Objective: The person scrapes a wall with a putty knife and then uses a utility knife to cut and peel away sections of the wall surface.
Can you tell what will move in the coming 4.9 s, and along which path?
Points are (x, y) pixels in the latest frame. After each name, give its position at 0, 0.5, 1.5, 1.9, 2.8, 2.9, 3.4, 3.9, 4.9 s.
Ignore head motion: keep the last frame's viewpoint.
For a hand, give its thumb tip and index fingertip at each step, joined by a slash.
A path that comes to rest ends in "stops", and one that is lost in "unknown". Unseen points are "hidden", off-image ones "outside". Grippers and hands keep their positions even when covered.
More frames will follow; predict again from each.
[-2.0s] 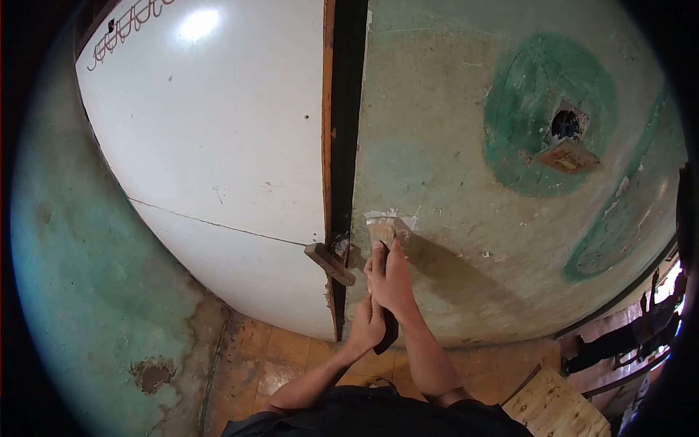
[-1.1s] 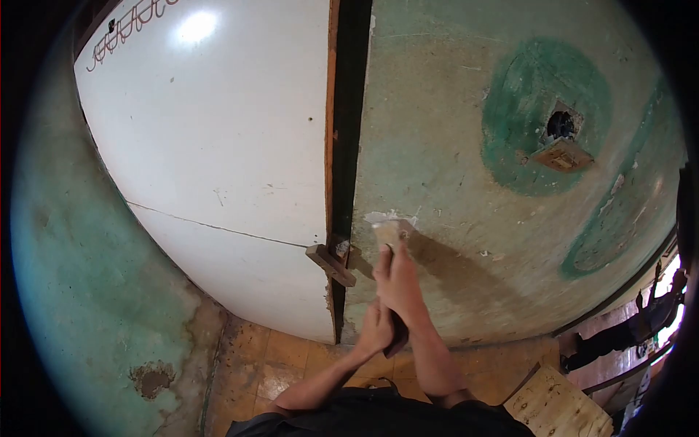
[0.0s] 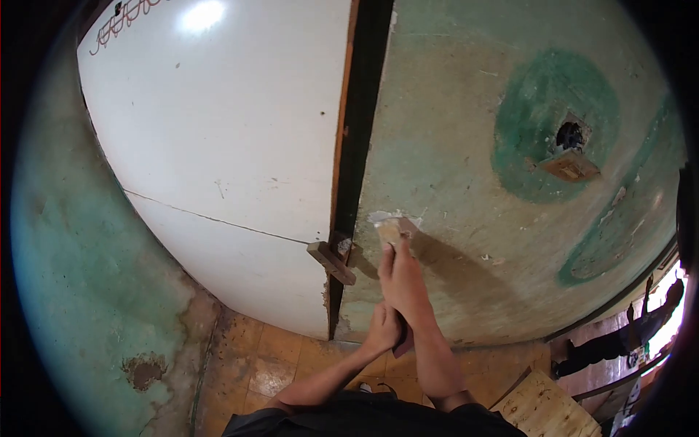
putty knife with green and black handle: (393, 250) (388, 248) (386, 244) (412, 289) (374, 309) (372, 309) (393, 294) (405, 268) (400, 259)
dark reddish sandpaper piece: (404, 340) (402, 339) (398, 337) (385, 351) (352, 331) (349, 331) (353, 307) (390, 292) hidden
left hand: (390, 296)/(407, 308) (390, 297)/(409, 306) (386, 292)/(401, 299) (395, 316)/(399, 323) (364, 290)/(367, 297) (362, 290)/(365, 297) (360, 291)/(367, 276) (391, 273)/(399, 249) (400, 274)/(393, 241)
right hand: (385, 250)/(397, 239) (383, 251)/(397, 235) (380, 246)/(392, 236) (405, 282)/(399, 283) (373, 329)/(372, 314) (371, 329)/(374, 309) (390, 317)/(406, 286) (413, 287)/(408, 257) (410, 278)/(400, 243)

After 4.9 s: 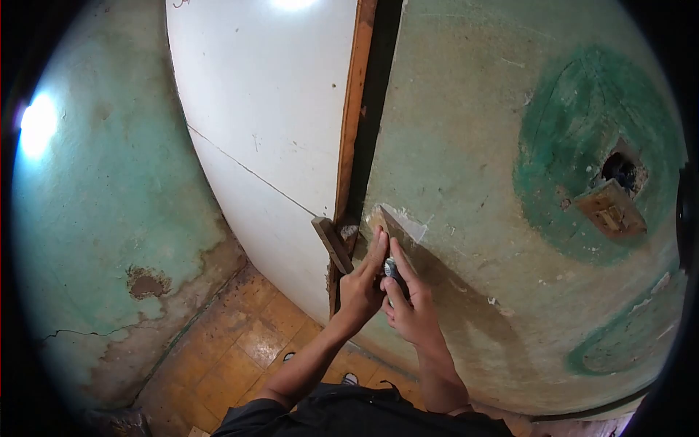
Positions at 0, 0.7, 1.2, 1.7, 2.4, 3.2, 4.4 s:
putty knife with green and black handle: (389, 260) (404, 270) (401, 269) (406, 274) (403, 267) (406, 267) (418, 274)
left hand: (388, 278)/(388, 239) (393, 287)/(397, 245) (393, 285)/(397, 244) (390, 288)/(402, 250) (391, 278)/(399, 240) (394, 282)/(405, 241) (400, 288)/(414, 251)
right hand: (387, 281)/(394, 243) (401, 288)/(407, 249) (399, 289)/(408, 253) (401, 292)/(411, 257) (407, 289)/(416, 251) (415, 289)/(420, 251) (419, 298)/(427, 257)

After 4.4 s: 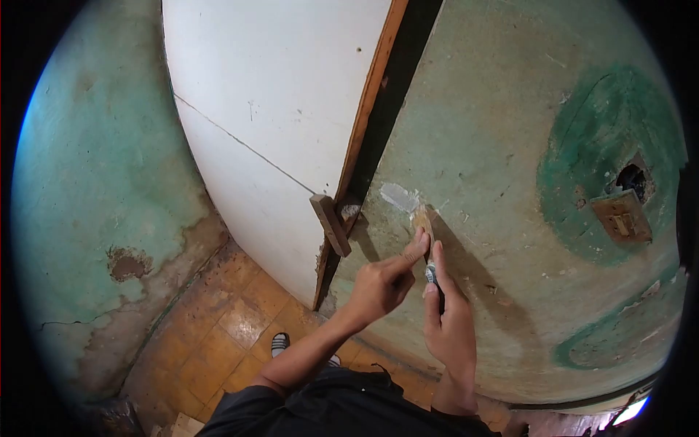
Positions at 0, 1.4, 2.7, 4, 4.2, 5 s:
putty knife with green and black handle: (429, 262) (409, 241) (401, 241) (406, 247) (397, 242) (405, 246)
left hand: (406, 275)/(426, 237) (390, 262)/(404, 217) (392, 270)/(403, 223) (384, 269)/(403, 220) (379, 263)/(392, 214) (380, 266)/(399, 222)
right hand: (432, 287)/(442, 245) (417, 272)/(428, 226) (405, 271)/(424, 223) (410, 274)/(424, 230) (402, 263)/(414, 220) (408, 270)/(420, 227)

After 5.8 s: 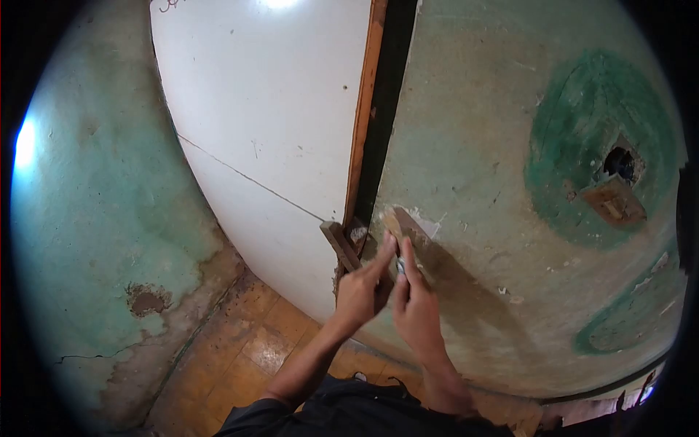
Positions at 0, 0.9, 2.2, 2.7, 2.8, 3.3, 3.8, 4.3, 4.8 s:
putty knife with green and black handle: (399, 259) (406, 266) (397, 256) (408, 263) (401, 262) (401, 262) (401, 262) (405, 267) (409, 272)
left hand: (386, 277)/(393, 237) (391, 285)/(402, 248) (378, 275)/(391, 237) (379, 273)/(391, 240) (386, 277)/(402, 243) (385, 275)/(401, 243) (385, 272)/(403, 241) (387, 278)/(406, 248) (382, 283)/(409, 253)
right hand: (402, 279)/(411, 240) (408, 287)/(418, 249) (399, 274)/(409, 238) (410, 286)/(420, 250) (401, 279)/(412, 243) (400, 278)/(412, 246) (397, 279)/(412, 246) (402, 283)/(420, 249) (407, 292)/(421, 260)

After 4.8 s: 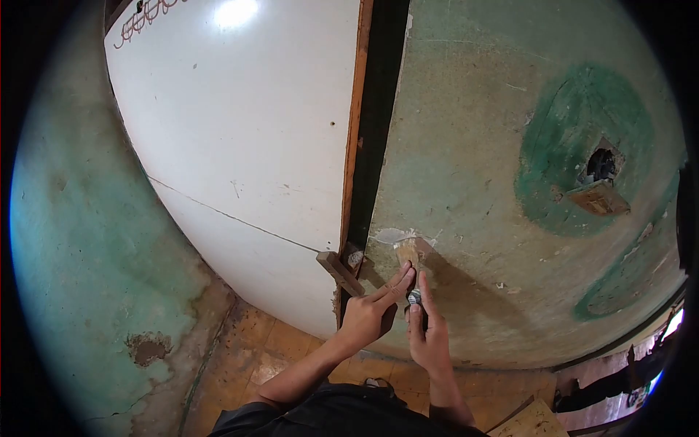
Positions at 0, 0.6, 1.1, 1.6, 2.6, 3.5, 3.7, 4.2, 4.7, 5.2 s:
putty knife with green and black handle: (414, 290) (379, 266) (400, 280) (406, 284) (403, 286) (400, 280) (406, 282) (397, 291) (400, 287) (406, 289)
dark reddish sandpaper piece: (387, 318) (362, 297) (378, 306) (377, 309) (378, 314) (376, 310) (380, 313) (375, 312) (377, 304) (384, 308)
left hand: (389, 304)/(411, 273) (366, 283)/(375, 248) (380, 293)/(398, 263) (381, 297)/(401, 268) (381, 299)/(399, 266) (379, 298)/(397, 267) (381, 298)/(403, 269) (378, 299)/(398, 277) (386, 290)/(408, 269) (392, 292)/(418, 269)
right hand: (415, 309)/(423, 277) (383, 288)/(389, 254) (400, 295)/(407, 263) (407, 302)/(414, 269) (405, 303)/(413, 267) (406, 298)/(412, 264) (410, 300)/(416, 268) (400, 296)/(408, 273) (408, 296)/(408, 272) (411, 296)/(412, 274)

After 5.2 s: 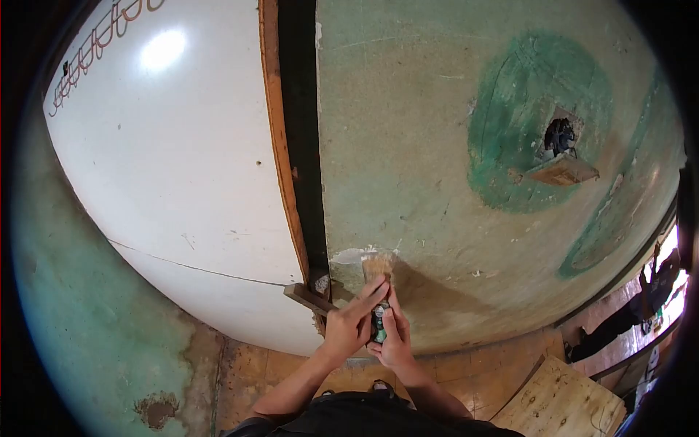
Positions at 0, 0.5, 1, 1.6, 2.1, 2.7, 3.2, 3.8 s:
putty knife with green and black handle: (380, 304) (371, 315) (351, 356) (396, 318) (385, 294) (396, 295) (390, 293) (390, 296)
dark reddish sandpaper piece: (363, 328) (347, 337) (331, 381) (354, 342) (378, 319) (384, 320) (381, 316) hidden
left hand: (367, 309)/(386, 283) (355, 322)/(376, 304) (351, 345)/(354, 350) (362, 318)/(344, 296) (372, 299)/(362, 271) (372, 297)/(369, 270) (372, 298)/(365, 270) (369, 304)/(364, 273)
right hand: (387, 309)/(383, 286) (382, 323)/(377, 303) (356, 371)/(353, 354) (415, 343)/(403, 308) (413, 307)/(386, 284) (428, 305)/(399, 286) (424, 303)/(394, 286) (418, 309)/(390, 290)

